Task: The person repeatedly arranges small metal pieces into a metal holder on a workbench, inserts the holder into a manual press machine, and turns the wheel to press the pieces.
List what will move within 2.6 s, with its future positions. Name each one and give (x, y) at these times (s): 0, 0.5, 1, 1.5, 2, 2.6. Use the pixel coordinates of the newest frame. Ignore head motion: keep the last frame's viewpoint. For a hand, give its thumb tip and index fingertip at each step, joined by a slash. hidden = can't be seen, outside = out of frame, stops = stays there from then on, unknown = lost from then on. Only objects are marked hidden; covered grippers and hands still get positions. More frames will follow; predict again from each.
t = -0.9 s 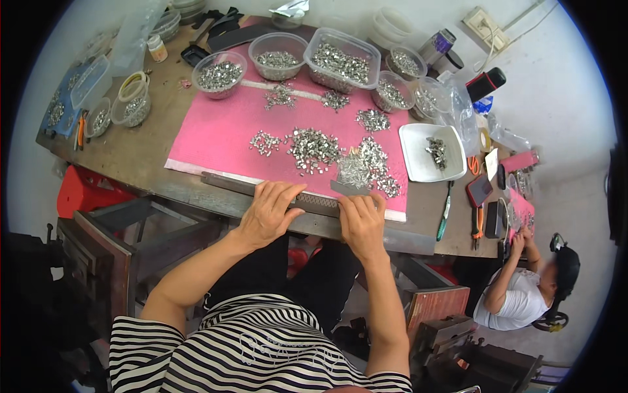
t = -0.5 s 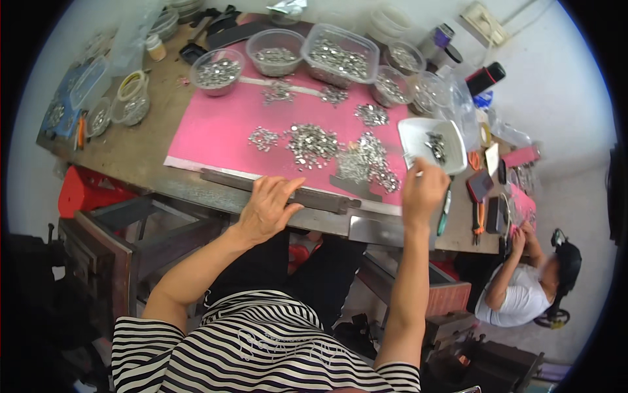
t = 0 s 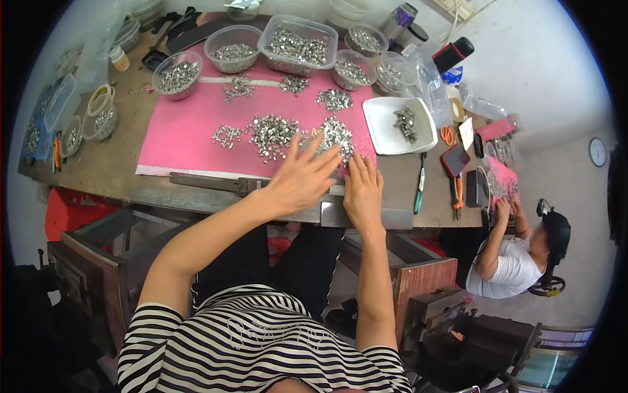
left hand: (329, 184)/(336, 157) (330, 178)/(335, 171) (341, 168)/(341, 164) (341, 167)/(340, 162) (287, 181)/(288, 179) (294, 190)/(293, 184)
right hand: (350, 177)/(352, 159) (360, 186)/(358, 177) (356, 179)/(358, 175) (352, 179)/(352, 173) (354, 178)/(355, 175) (357, 182)/(359, 179)

